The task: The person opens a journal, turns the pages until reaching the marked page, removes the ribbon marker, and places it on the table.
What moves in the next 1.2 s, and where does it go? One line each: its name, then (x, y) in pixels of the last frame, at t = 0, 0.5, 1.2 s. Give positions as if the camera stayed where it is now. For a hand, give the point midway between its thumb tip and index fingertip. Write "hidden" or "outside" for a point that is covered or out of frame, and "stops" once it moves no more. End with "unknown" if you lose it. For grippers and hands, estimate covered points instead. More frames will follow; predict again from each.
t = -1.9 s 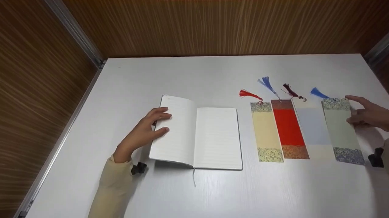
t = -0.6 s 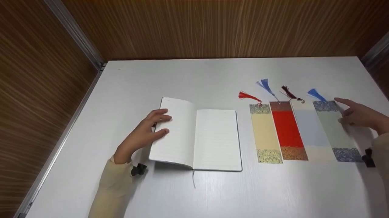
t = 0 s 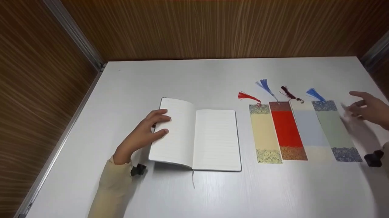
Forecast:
dark-covered journal: (194, 137) (195, 137) (215, 137)
left hand: (172, 125) (173, 124) (162, 106)
right hand: (348, 95) (323, 82) (289, 97)

